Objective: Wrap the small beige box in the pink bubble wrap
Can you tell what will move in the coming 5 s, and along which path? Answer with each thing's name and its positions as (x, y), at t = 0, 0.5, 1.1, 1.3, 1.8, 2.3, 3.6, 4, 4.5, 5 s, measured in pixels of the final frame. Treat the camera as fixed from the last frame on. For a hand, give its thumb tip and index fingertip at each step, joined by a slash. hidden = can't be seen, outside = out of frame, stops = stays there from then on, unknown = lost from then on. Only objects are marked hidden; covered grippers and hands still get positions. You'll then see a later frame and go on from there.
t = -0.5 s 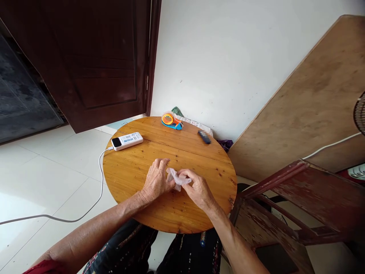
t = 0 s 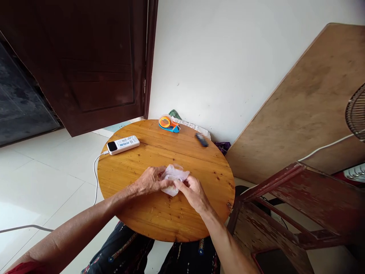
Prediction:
left hand: (171, 181)/(169, 179) (174, 180)/(175, 167) (171, 175)/(170, 157) (170, 175)/(168, 158) (168, 173)/(169, 161) (169, 171)/(169, 163) (168, 178)/(169, 175) (167, 179)/(169, 175) (163, 171)/(164, 172) (167, 178)/(169, 174)
right hand: (175, 181)/(175, 181) (177, 167)/(175, 169) (176, 166)/(174, 168) (177, 168)/(175, 172) (174, 164)/(175, 171) (173, 181)/(168, 173) (179, 187)/(174, 174) (176, 192)/(169, 185) (186, 190)/(181, 188) (173, 156)/(174, 161)

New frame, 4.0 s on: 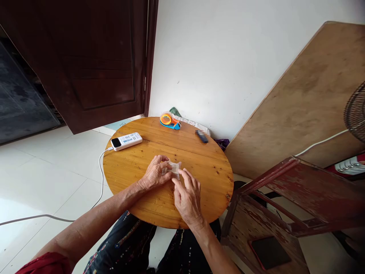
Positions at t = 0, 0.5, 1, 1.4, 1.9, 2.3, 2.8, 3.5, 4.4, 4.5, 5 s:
left hand: (170, 172)/(171, 169) (166, 165)/(167, 166) (170, 172)/(171, 168) stops
right hand: (179, 184)/(172, 178) (188, 183)/(184, 181) (175, 152)/(176, 157) (176, 166)/(172, 169) (179, 174)/(174, 165) (181, 171)/(179, 163) (174, 152)/(175, 158) (176, 178)/(170, 167) (181, 175)/(173, 166) (180, 176)/(173, 165) (179, 178)/(172, 167)

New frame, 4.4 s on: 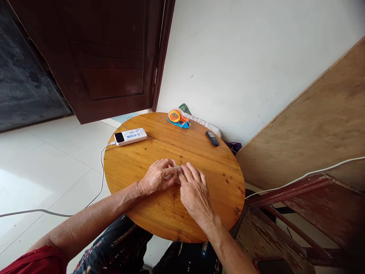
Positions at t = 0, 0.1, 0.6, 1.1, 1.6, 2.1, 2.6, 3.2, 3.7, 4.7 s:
pink bubble wrap sheet: (176, 172) (177, 173) (176, 169) (175, 172) (175, 172) (175, 172) (176, 172) (177, 176) (176, 181) (177, 168)
small beige box: hidden hidden hidden (176, 173) (176, 173) (176, 173) (178, 174) (174, 190) (175, 190) (174, 180)
left hand: (174, 175)/(174, 174) (174, 175)/(174, 174) (174, 175)/(175, 172) (159, 161)/(162, 157) (162, 163)/(164, 158) (167, 167)/(168, 156) (171, 166)/(171, 155) (174, 168)/(178, 162) (173, 166)/(180, 159) (159, 151)/(156, 151)
right hand: (185, 181)/(177, 170) (184, 182)/(178, 169) (183, 184)/(176, 170) (193, 200)/(191, 193) (195, 201)/(192, 197) (195, 175)/(194, 171) (181, 159)/(181, 163) (192, 156)/(193, 158) (180, 162)/(184, 167) (195, 157)/(194, 162)

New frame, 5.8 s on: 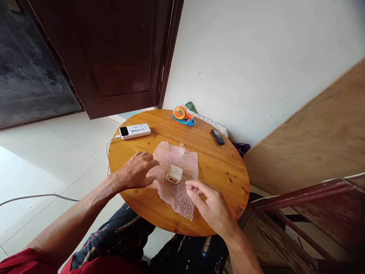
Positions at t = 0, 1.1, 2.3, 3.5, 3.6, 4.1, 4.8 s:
pink bubble wrap sheet: (174, 177) (173, 163) (176, 166) (173, 171) (172, 170) (177, 171) (176, 168)
small beige box: (174, 174) (174, 174) (174, 174) (188, 164) (182, 164) (179, 167) (180, 170)
left hand: (155, 176)/(160, 168) (177, 202)/(170, 182) (170, 186)/(179, 170) (186, 205)/(189, 188) (186, 208)/(189, 190) (167, 181)/(167, 179) (165, 182)/(168, 178)
right hand: (188, 189)/(182, 185) (195, 157)/(186, 158) (185, 179)/(190, 171) (190, 169)/(193, 156) (181, 169)/(182, 155) (182, 173)/(182, 162) (183, 193)/(181, 179)

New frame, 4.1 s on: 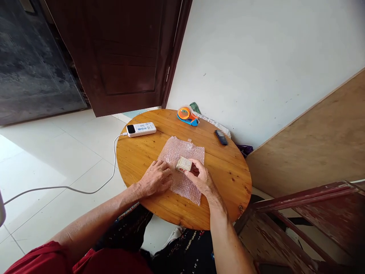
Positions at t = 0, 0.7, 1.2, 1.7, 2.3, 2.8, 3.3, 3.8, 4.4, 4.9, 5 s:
pink bubble wrap sheet: (181, 169) (181, 167) (184, 159) (185, 158) (186, 165) (187, 165) (184, 161) (182, 160) (188, 158) (192, 166) (193, 166)
left hand: (171, 179)/(172, 177) (170, 180)/(172, 175) (175, 177)/(177, 170) (180, 165)/(181, 165) (179, 170)/(179, 169) (181, 169)/(183, 166) (171, 163)/(175, 155) (159, 161)/(159, 156) (182, 166)/(184, 166) (182, 173)/(183, 177) (182, 173)/(185, 173)
right hand: (186, 171)/(186, 161) (188, 190)/(186, 177) (196, 174)/(191, 178) (196, 166)/(195, 170) (192, 171)/(194, 174) (201, 169)/(197, 167) (183, 177)/(179, 170) (179, 175)/(178, 169) (178, 173)/(185, 152) (202, 179)/(209, 168) (199, 177)/(207, 168)

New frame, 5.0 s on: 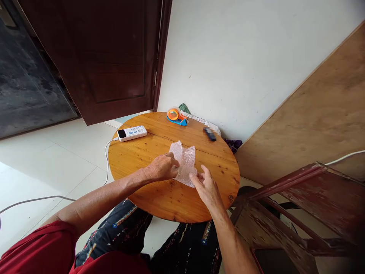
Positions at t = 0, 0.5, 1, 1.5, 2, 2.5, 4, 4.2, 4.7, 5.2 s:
pink bubble wrap sheet: (184, 163) (181, 161) (177, 159) (176, 159) (178, 162) (179, 160) (177, 170) (179, 169) stops
small beige box: hidden hidden hidden hidden hidden hidden (170, 175) (173, 172) (176, 167) (176, 164)
left hand: (174, 170)/(177, 171) (176, 173)/(178, 172) (179, 173)/(180, 165) (177, 173)/(179, 161) (175, 176)/(180, 165) (175, 176)/(184, 163) (176, 168)/(174, 170) (180, 165)/(176, 167) (179, 168)/(181, 158) (177, 162)/(179, 155)
right hand: (190, 173)/(198, 164) (185, 168)/(190, 158) (183, 164)/(184, 157) (184, 172)/(179, 154) (184, 161)/(188, 156) (177, 158)/(181, 158) (181, 168)/(181, 175) (182, 165)/(181, 169) (182, 158)/(179, 158) (183, 162)/(177, 159)

